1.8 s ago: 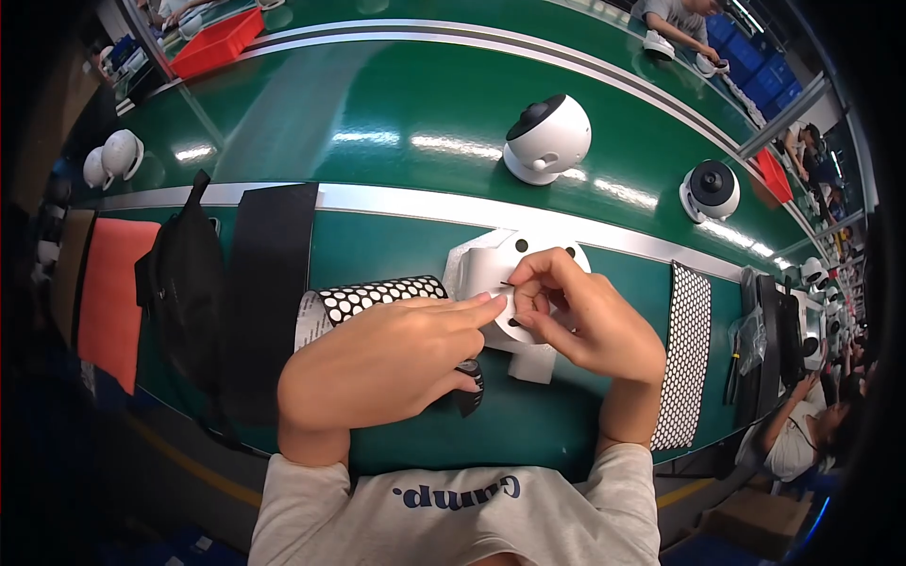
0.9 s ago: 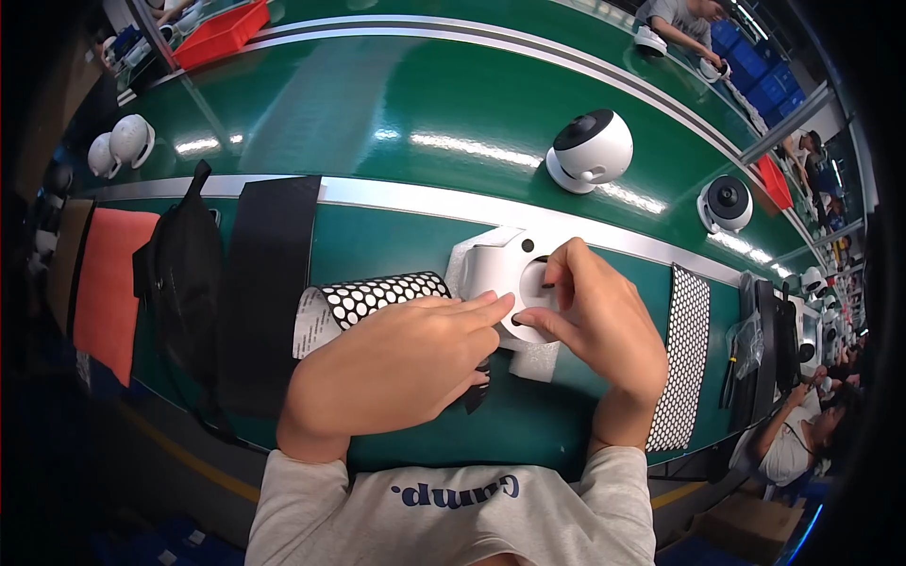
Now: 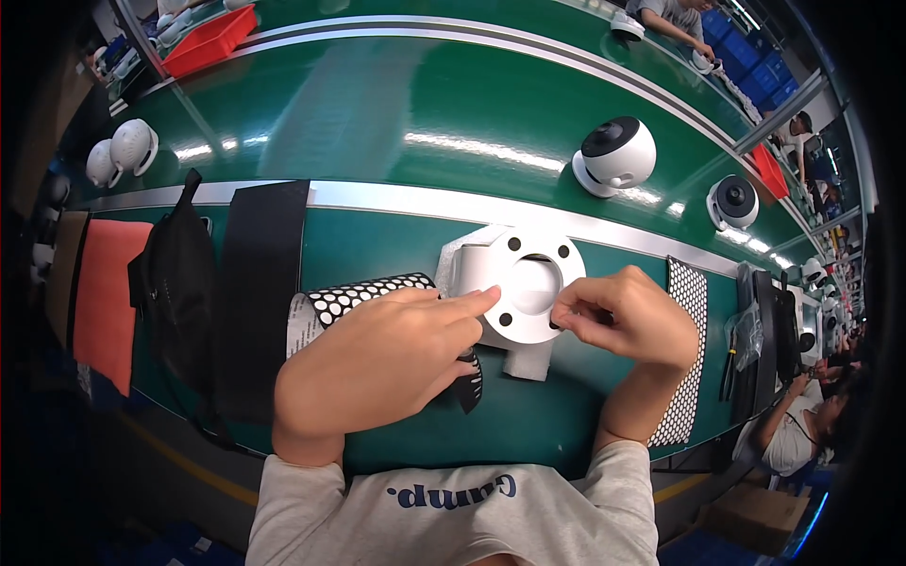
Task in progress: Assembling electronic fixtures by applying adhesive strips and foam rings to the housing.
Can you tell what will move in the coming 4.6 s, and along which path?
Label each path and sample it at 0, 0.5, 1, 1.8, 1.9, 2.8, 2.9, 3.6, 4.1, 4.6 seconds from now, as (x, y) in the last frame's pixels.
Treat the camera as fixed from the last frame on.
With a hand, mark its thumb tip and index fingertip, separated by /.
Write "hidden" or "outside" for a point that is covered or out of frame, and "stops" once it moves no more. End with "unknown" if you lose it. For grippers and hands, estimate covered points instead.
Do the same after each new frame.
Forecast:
white round fan with black front: (522, 283) (510, 282) (487, 298) (718, 286) (654, 191) (555, 109) (547, 106) (562, 119) (680, 136) (680, 136)
black dotted adhesive pad sheet: (371, 297) (364, 292) (371, 315) (582, 449) (559, 436) (500, 378) (496, 376) (500, 401) (417, 309) (445, 344)
small black round pad: (553, 323) (540, 321) (496, 323) hidden hidden hidden hidden hidden hidden hidden
left hand: (461, 378)/(448, 354) (441, 372)/(434, 346) (395, 382)/(381, 354) (531, 498)/(585, 447) (513, 483)/(563, 437) (496, 451)/(522, 400) (495, 451)/(520, 399) (514, 391)/(529, 362) (425, 320)/(381, 241) (431, 349)/(417, 323)
right hand: (569, 322)/(571, 318) (548, 316)/(576, 304) (446, 248)/(452, 235) (612, 231)/(624, 197) (546, 178)/(575, 152) (498, 154)/(500, 150) (498, 156)/(500, 151) (536, 173)/(540, 165) (468, 358)/(479, 274) (484, 356)/(511, 333)

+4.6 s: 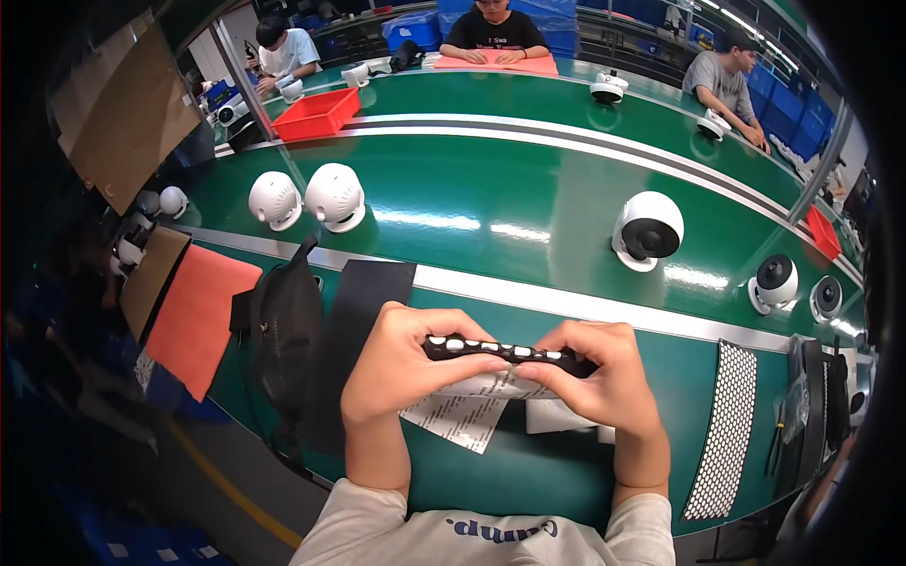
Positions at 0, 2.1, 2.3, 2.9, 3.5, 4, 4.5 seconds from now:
black dotted adhesive pad sheet: (503, 362) (437, 307) (420, 306) (390, 313) (345, 340) (391, 385) (400, 382)
left hand: (494, 363)/(488, 347) (410, 290)/(408, 282) (384, 284)/(381, 283) (345, 297)/(334, 276) (354, 334)/(341, 325) (359, 370)/(355, 350) (367, 357)/(364, 347)
right hand: (524, 372)/(543, 362) (493, 308)/(493, 293) (472, 311)/(471, 303) (420, 309)/(424, 328) (454, 469)/(415, 439) outside outside

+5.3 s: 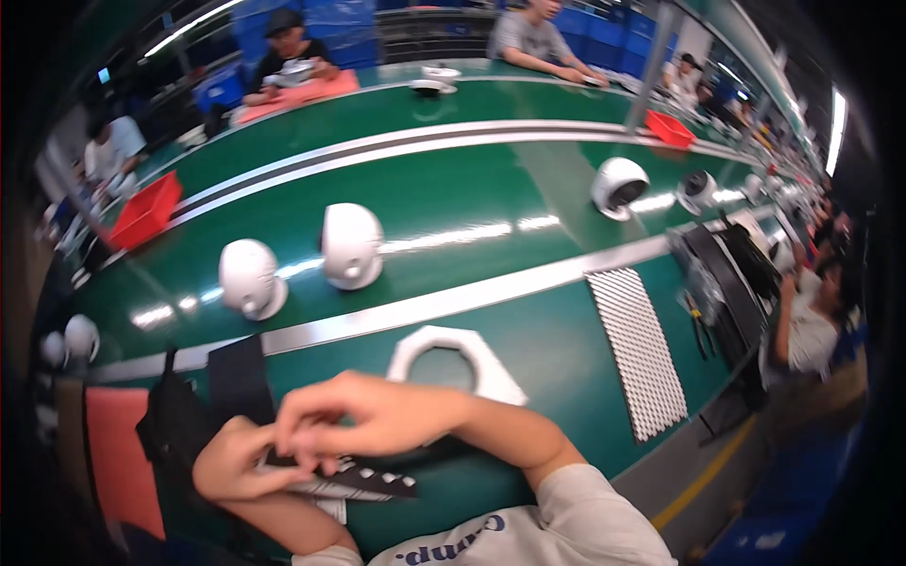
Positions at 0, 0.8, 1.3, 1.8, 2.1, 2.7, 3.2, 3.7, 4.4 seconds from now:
white round fan with black front: (251, 279) (297, 255) (373, 331) (424, 376) (400, 385) (400, 385) (400, 385) (400, 385) (382, 402)
black dotted adhesive pad sheet: (344, 478) (339, 487) (336, 484) (384, 455) (381, 458) (327, 453) (307, 470) (334, 499) (293, 462)
left hand: (306, 478)/(307, 450) (315, 490)/(312, 472) (304, 484)/(293, 467) (360, 461)/(345, 447) (364, 463)/(344, 444) (353, 472)/(324, 448) (326, 492)/(310, 471) (306, 501)/(313, 488) (280, 449)/(273, 435)
right hand: (303, 441)/(293, 450) (309, 303)/(315, 301) (411, 296)/(400, 330) (457, 377)/(439, 384) (480, 367)/(489, 339) (350, 448)/(328, 434) (331, 492)/(319, 483) (335, 396)/(323, 367) (310, 396)/(294, 368)

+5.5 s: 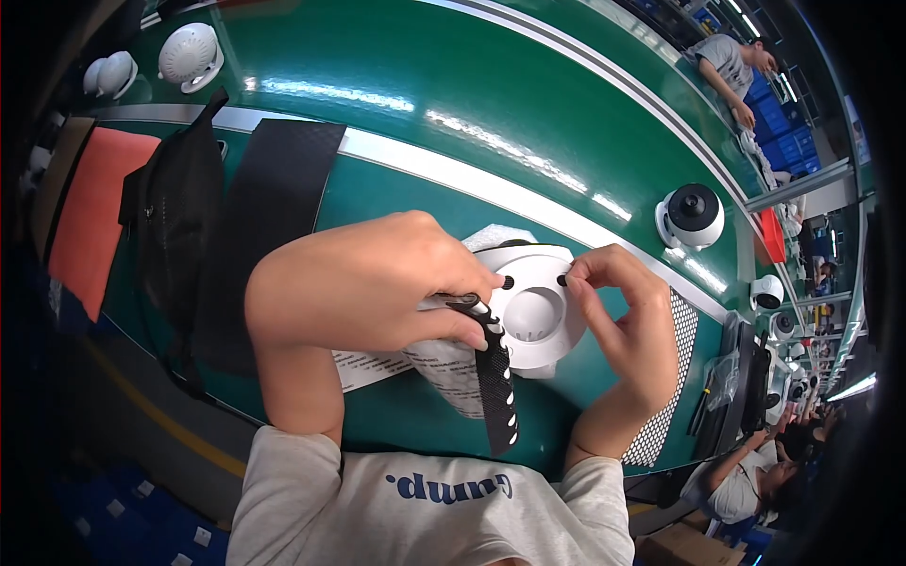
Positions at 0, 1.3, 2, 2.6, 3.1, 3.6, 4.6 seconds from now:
white round fan with black front: (529, 301) (498, 269) (498, 269) (477, 262) (471, 260) (453, 244) (469, 253)
black dotted adhesive pad sheet: (481, 364) (454, 301) (394, 375) (389, 304) (392, 295) (387, 288) (412, 273)
small black round pad: (562, 280) (532, 252) stops
small black round pad: hidden hidden (486, 323) (465, 316) (462, 314) (453, 310) (453, 310)
small black round pad: hidden hidden (493, 287) (471, 279) hidden hidden (493, 290)
left hand: (466, 346)/(457, 315) (430, 306)/(421, 283) (330, 379)/(355, 346) (351, 246)/(363, 254) (361, 255)/(370, 253) (349, 252)/(360, 245) (379, 241)/(404, 237)
right hand: (578, 288)/(585, 277) (495, 327)/(497, 294) (511, 328)/(516, 291) (489, 329)/(489, 286) (482, 325)/(489, 302) (488, 319)/(504, 292) (520, 313)/(516, 301)

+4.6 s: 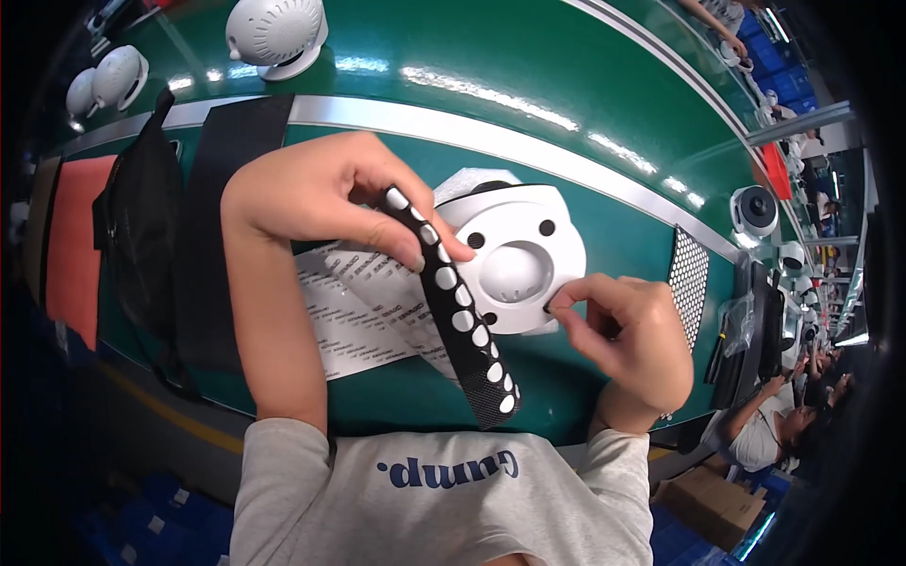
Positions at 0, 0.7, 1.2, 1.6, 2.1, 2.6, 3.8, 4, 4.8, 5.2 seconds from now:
white round fan with black front: (511, 258) (519, 249) (550, 303) (716, 18) (616, 53) (634, 73) (656, 106) (676, 116) (776, 229) (776, 229)
black dotted adhesive pad sheet: (452, 304) (422, 305) (360, 338) (385, 340) (460, 300) (468, 293) (475, 305) (479, 281) (330, 166) (339, 150)
small black round pad: (549, 307) (480, 321) hidden hidden hidden hidden hidden hidden hidden hidden
left hand: (400, 270)/(431, 256) (387, 268)/(403, 248) (281, 283)/(304, 277) (317, 293)/(370, 278) (420, 261)/(449, 242) (429, 252)/(455, 237) (468, 264)/(472, 244) (460, 236)/(484, 191) (307, 101)/(310, 70) (314, 92)/(318, 61)
right hand: (572, 317)/(569, 306) (560, 274)/(578, 213) (507, 301)/(522, 272) (614, 73)/(637, 56) (584, 99)/(589, 88) (570, 104)/(595, 96) (603, 126)/(626, 135) (620, 129)/(638, 133) (611, 120)/(622, 121) (623, 134)/(638, 144)

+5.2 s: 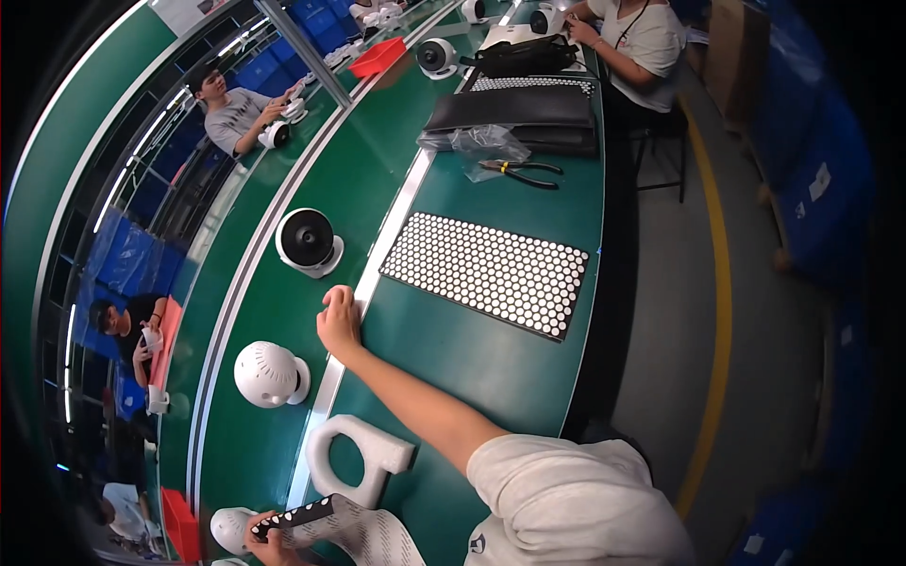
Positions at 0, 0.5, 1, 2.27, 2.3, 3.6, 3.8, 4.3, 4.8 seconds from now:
black dotted adhesive pad sheet: (309, 521) (311, 521) (317, 524) (356, 525) (356, 526) (359, 532) (365, 528) (357, 528) (345, 527)
left hand: (275, 524)/(264, 518) (275, 535)/(267, 519) (283, 529)/(267, 521) (315, 531)/(312, 523) (316, 533)/(314, 524) (316, 542)/(317, 537) (322, 538)/(317, 534) (316, 538)/(312, 530) (313, 535)/(300, 526)
right hand: (327, 311)/(331, 300) (340, 290)/(346, 277) (341, 296)/(346, 270) (363, 256)/(369, 227) (361, 257)/(366, 228) (308, 326)/(308, 315) (338, 323)/(336, 292) (329, 301)/(307, 273) (334, 317)/(316, 294)

